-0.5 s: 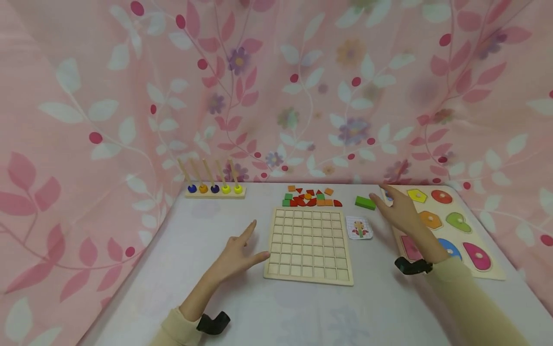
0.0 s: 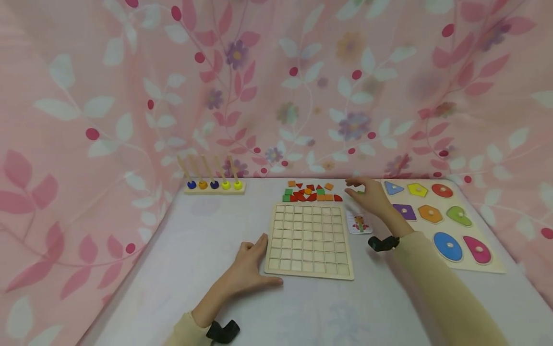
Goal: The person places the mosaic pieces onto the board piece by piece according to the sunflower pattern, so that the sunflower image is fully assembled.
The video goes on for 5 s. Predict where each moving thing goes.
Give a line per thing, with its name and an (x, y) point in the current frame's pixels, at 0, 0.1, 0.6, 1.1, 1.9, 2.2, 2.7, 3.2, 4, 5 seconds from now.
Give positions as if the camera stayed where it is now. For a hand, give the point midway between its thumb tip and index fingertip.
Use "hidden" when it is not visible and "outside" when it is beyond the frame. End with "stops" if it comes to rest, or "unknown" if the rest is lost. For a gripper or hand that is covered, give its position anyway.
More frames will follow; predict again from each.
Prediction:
orange square mosaic tile: (329, 198) (329, 198) (329, 198) (330, 197) (314, 207) (309, 212) (310, 217) stops
right hand: (345, 187) (341, 188) (329, 196) (327, 199) (313, 209) (307, 215) (308, 218) (307, 221) (309, 211) (315, 189)

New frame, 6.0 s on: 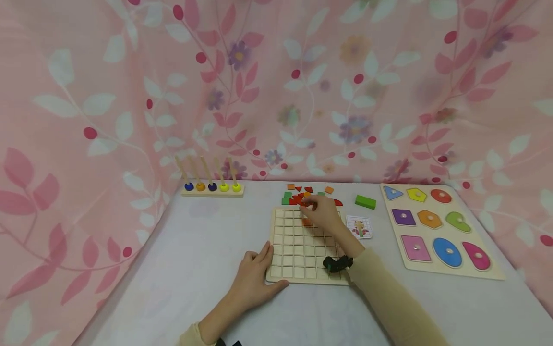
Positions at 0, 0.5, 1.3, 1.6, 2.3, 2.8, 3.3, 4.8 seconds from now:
red triangle mosaic tile: (302, 205) (302, 213) (298, 220) stops
right hand: (299, 206) (300, 215) (294, 223) (293, 223) (293, 223) (293, 223) (295, 222) (300, 195)

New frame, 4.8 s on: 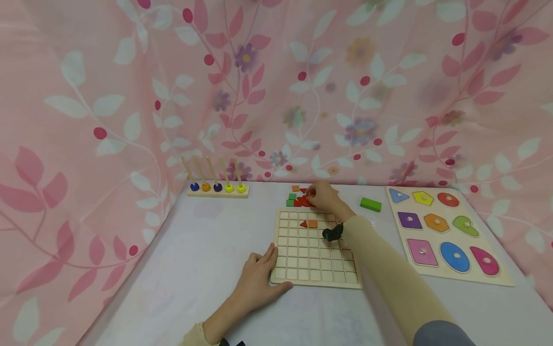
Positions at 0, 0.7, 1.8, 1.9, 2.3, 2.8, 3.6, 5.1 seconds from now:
red triangle mosaic tile: (306, 197) (306, 196) (322, 220) (322, 222) stops
right hand: (305, 197) (302, 199) (321, 220) (321, 223) stops

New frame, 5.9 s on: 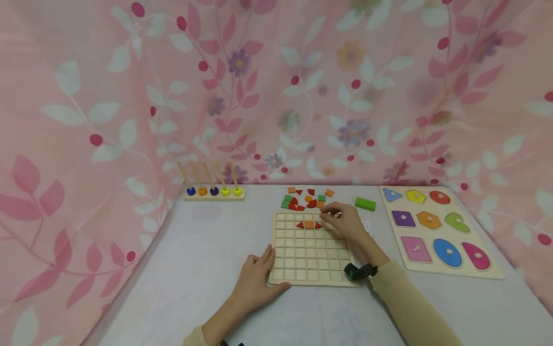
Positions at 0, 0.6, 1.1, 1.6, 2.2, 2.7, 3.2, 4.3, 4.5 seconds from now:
orange round mosaic tile: (308, 198) (308, 198) (307, 199) (308, 199) (309, 217) (308, 234) stops
right hand: (319, 215) (308, 198) (305, 199) (304, 197) (306, 218) (305, 237) (307, 238) (307, 235) (308, 231)

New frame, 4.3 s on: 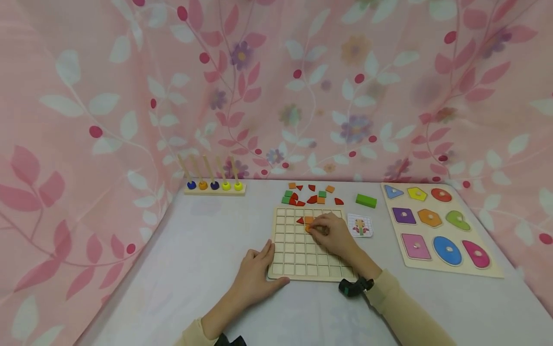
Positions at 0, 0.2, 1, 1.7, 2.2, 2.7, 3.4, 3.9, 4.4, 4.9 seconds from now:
orange square mosaic tile: (330, 189) (330, 189) (330, 189) (331, 190) (330, 190) (331, 189) (324, 193) (311, 219) (304, 226) (300, 229)
right hand: (307, 231) (308, 227) (333, 184) (327, 190) (328, 190) (329, 190) (321, 193) (310, 219) (302, 228) (300, 232)

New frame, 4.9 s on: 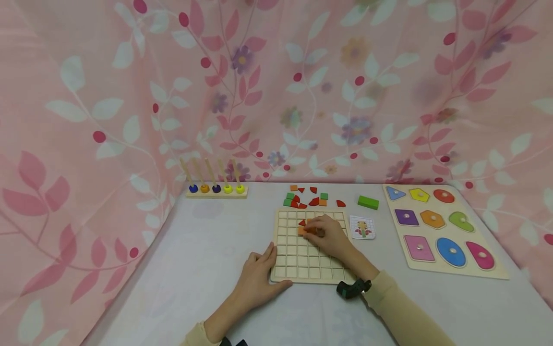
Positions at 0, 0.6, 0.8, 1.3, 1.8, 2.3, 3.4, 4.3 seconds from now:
right hand: (302, 234) (301, 234) (301, 234) (302, 231) (317, 208) (322, 203) stops

